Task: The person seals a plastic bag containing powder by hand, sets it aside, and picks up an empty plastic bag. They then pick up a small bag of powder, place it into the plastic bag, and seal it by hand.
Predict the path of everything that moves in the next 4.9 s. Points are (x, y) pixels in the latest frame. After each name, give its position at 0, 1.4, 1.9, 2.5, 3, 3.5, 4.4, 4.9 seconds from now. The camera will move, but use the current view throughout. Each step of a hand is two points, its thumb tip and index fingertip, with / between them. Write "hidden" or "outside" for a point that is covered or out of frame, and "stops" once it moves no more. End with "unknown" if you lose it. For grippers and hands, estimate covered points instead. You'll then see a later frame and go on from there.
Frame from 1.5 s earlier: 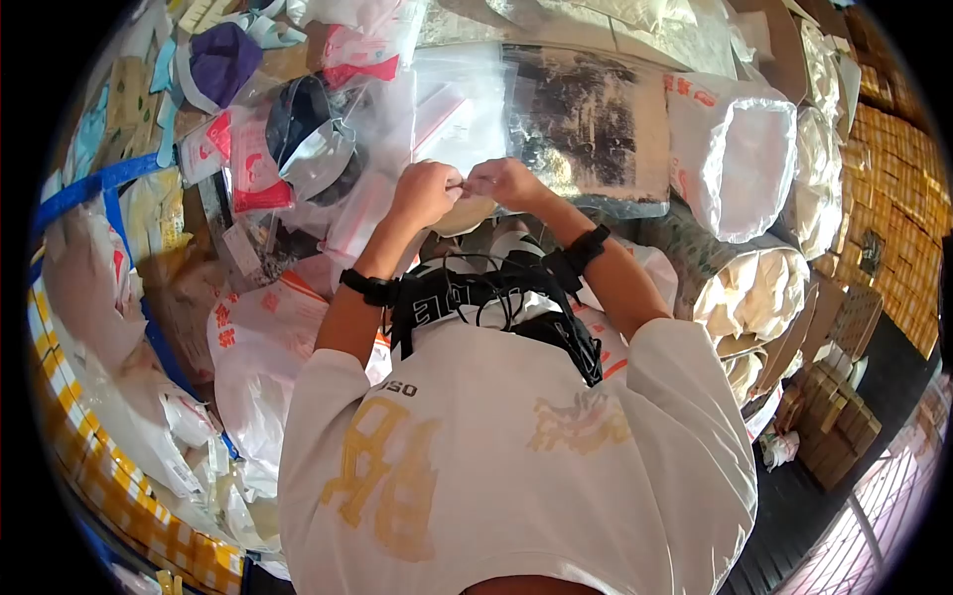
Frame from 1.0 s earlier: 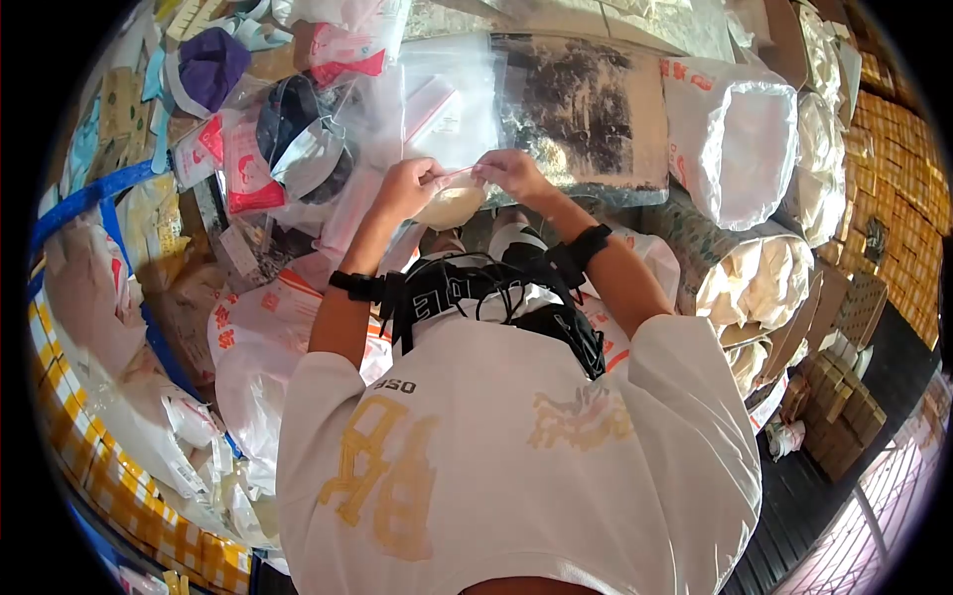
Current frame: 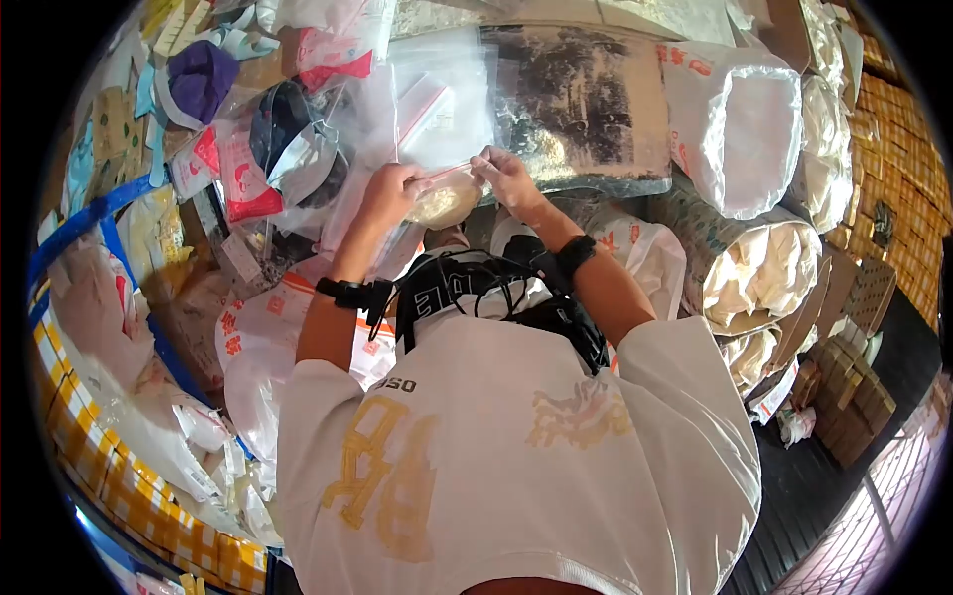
zip bag packed with cream powder: (445, 198) (425, 213) (435, 198) (437, 166) (464, 183) (676, 252) (784, 293) (819, 217)
left hand: (428, 183)/(422, 181) (394, 200)/(398, 197) (393, 197)/(390, 186) (437, 192)/(425, 167) (449, 192)/(446, 167) (657, 294)/(652, 255) (761, 299)/(762, 282) (718, 163)/(708, 152)
right hand: (474, 160)/(476, 172) (405, 198)/(410, 192) (490, 186)/(487, 161) (447, 192)/(440, 164) (480, 175)/(472, 171) (697, 266)/(668, 238) (779, 313)/(770, 283) (827, 230)/(818, 214)

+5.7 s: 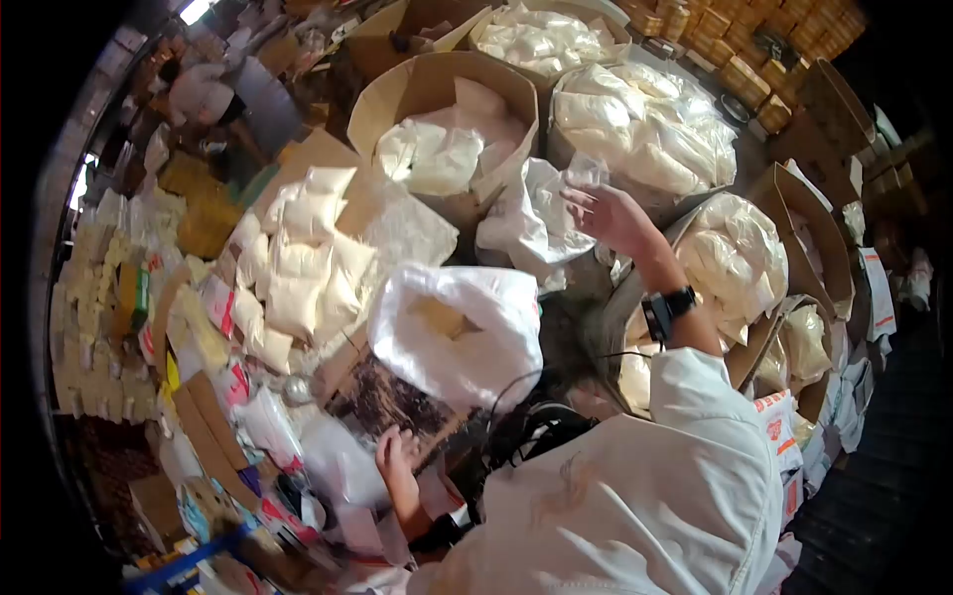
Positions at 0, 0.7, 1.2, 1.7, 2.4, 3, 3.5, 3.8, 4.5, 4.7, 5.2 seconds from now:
small bag of cream powder: (295, 293) (295, 293) (295, 293) (292, 307) (279, 303) (326, 467) (362, 472) (388, 480) (343, 486) (330, 492) (324, 478)
clear zip bag: hidden hidden hidden hidden hidden hidden hidden (338, 468) (283, 512) (280, 532) (282, 528)
left hand: (394, 436)/(396, 429) (374, 549)/(371, 543) (381, 540)/(387, 534) (382, 541)/(384, 539) (375, 540)/(377, 539) (360, 537)/(363, 536) (358, 524)/(354, 518) (355, 484)/(345, 473) (287, 527)/(290, 521) (289, 546)/(291, 542) (298, 539)/(289, 533)
right hand: (594, 185)/(575, 183) (406, 500)/(395, 492) (286, 370)/(293, 366) (290, 327)/(285, 283) (271, 304)/(272, 302) (308, 460)/(314, 466) (348, 466)/(352, 470) (377, 472)/(381, 475) (331, 480)/(339, 484) (323, 487)/(332, 488) (302, 530)/(309, 526)

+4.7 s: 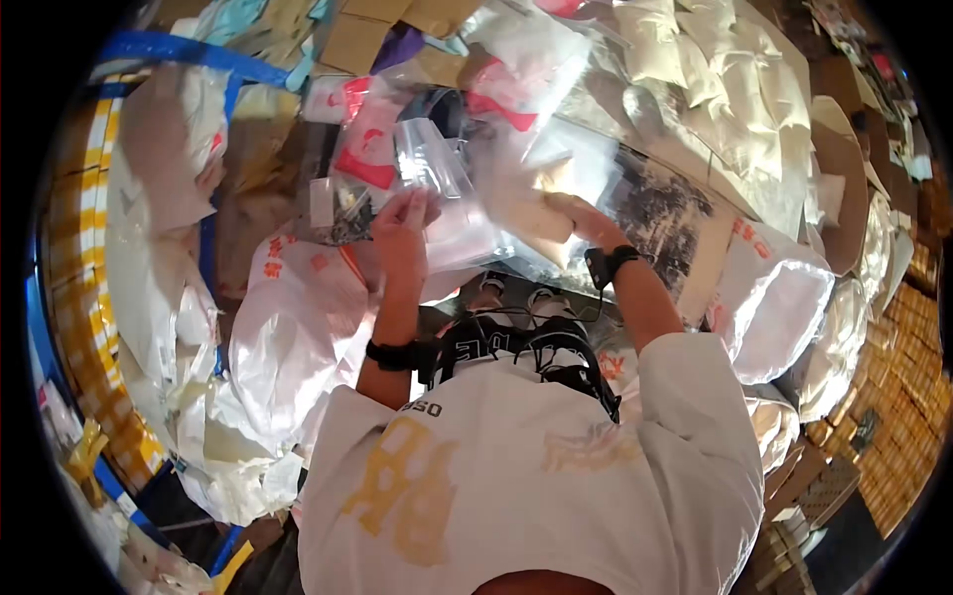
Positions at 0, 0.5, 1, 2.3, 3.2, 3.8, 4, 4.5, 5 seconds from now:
small bag of cream powder: (532, 202) (550, 183) stops
clear zip bag: (432, 161) (501, 183) (531, 209) (558, 230) (561, 236) (562, 242) (563, 246) (571, 246) (544, 227)
left hand: (418, 192)/(424, 190) (496, 224)/(499, 203) (522, 244)/(525, 230) (536, 256)/(542, 244) (543, 272)/(556, 257) (542, 267)/(554, 258) (536, 270)/(552, 260) (544, 274)/(559, 265) (543, 257)/(548, 253)
right hand: (551, 196)/(536, 201) (523, 223)/(521, 224) (531, 234)/(529, 235) (552, 255)/(549, 250) (562, 264)/(561, 261) (558, 269)/(561, 269) (558, 273)/(563, 274) (563, 271)/(567, 267) (553, 281)/(568, 266)

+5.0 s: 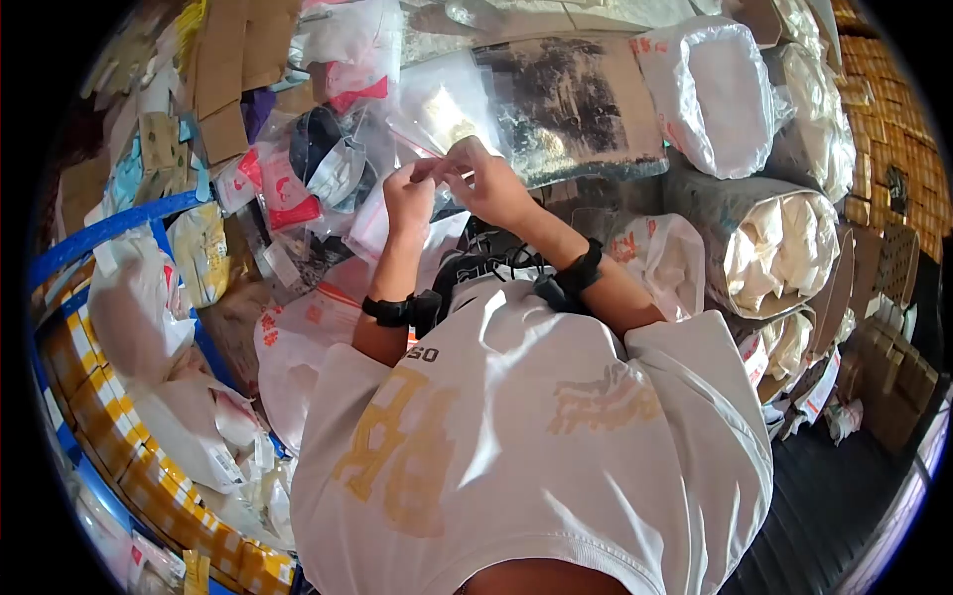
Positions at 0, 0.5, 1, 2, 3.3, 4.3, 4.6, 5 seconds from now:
clear zip bag: (417, 143) (422, 145) (428, 155) (455, 157) (445, 150) (436, 190) (422, 197) (429, 212)
left hand: (441, 169)/(443, 163) (435, 163)/(439, 160) (428, 154)/(431, 157) (454, 153)/(448, 153) (440, 167)/(437, 169) (424, 194)/(417, 199) (416, 207)/(401, 202) (422, 232)/(409, 237)
right hand: (452, 177)/(454, 157) (456, 176)/(453, 176) (450, 157)/(446, 182) (468, 161)/(461, 173) (462, 161)/(469, 175) (453, 183)/(471, 182) (444, 193)/(456, 191) (451, 178)/(464, 178)

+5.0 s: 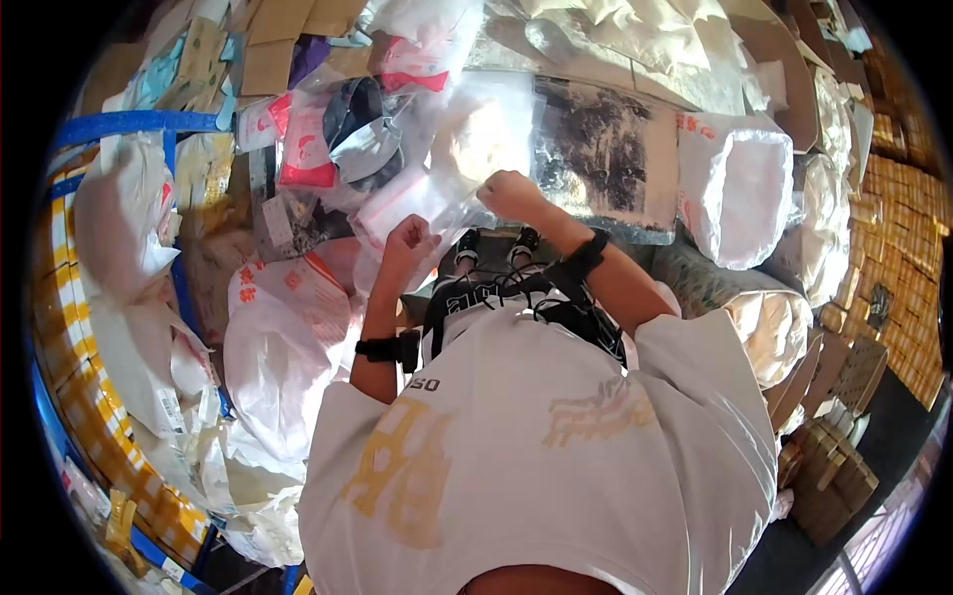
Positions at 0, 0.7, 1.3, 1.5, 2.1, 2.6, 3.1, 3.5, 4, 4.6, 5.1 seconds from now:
small bag of cream powder: (484, 141) (456, 132) (492, 148) (512, 147) (534, 209) (503, 210) (472, 217) stops
clear zip bag: (451, 222) (409, 240) (404, 269) (409, 245) (462, 158) (475, 156) (453, 179) (490, 175) stops
left hand: (440, 239)/(425, 240) (391, 252)/(383, 256) (383, 274)/(381, 278) (387, 250)/(388, 258) (439, 151)/(422, 163) (468, 166)/(473, 167) (458, 177)/(450, 188) (485, 200)/(483, 187) (502, 203)/(496, 180) (491, 209)/(485, 208) (479, 195)/(464, 207)
right hand: (482, 196)/(493, 199) (438, 151)/(471, 103) (475, 115)/(488, 110) (521, 109)/(518, 106) (560, 154)/(536, 146) (527, 169)/(506, 169) (489, 164)/(471, 167) (502, 168)/(500, 175) (508, 179)/(498, 166) (502, 175)/(508, 188) (512, 172)/(501, 186)

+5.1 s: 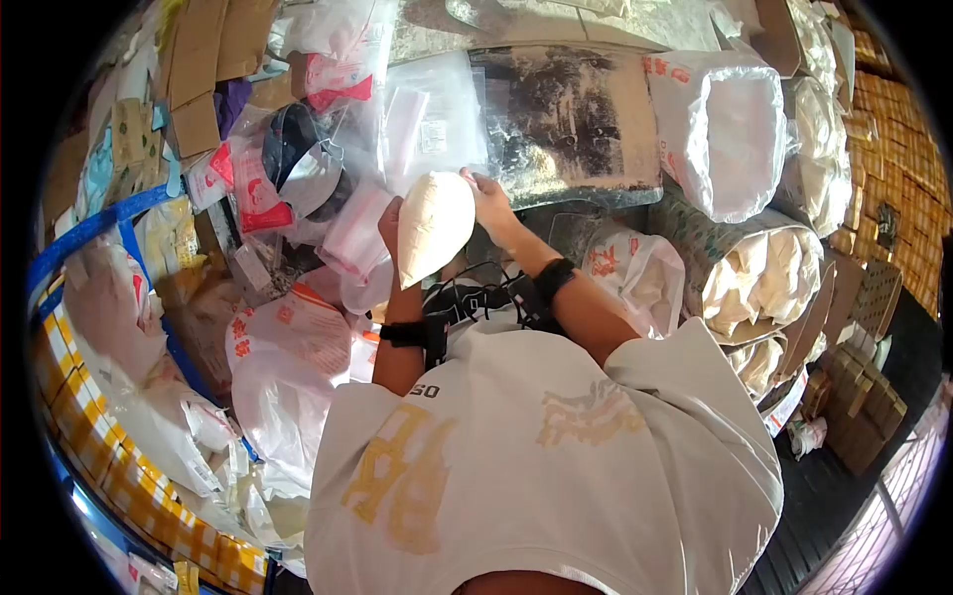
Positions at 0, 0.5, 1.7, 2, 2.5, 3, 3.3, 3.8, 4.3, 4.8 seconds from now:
small bag of cream powder: (435, 225) (463, 237) (446, 212) (442, 204) (448, 225) (424, 217) (425, 199) (399, 185) (422, 197) (429, 208)
clear zip bag: (444, 181) (449, 181) (446, 183) (444, 180) (445, 197) (428, 210) (420, 202) (404, 190) (422, 205) (434, 218)
left hand: (430, 205)/(418, 222) (420, 190)/(424, 221) (418, 201)/(426, 181) (408, 190)/(417, 181) (426, 192)/(451, 185) (446, 205)/(426, 187) (383, 193)/(384, 220) (439, 201)/(384, 181) (417, 226)/(418, 202) (416, 248)/(423, 205)
right hand: (460, 171)/(454, 186) (457, 185)/(439, 193) (451, 193)/(448, 185) (462, 168)/(457, 162) (451, 187)/(452, 186) (444, 179)/(456, 185) (430, 162)/(435, 169) (429, 146)/(429, 160) (442, 158)/(436, 163) (458, 184)/(445, 182)

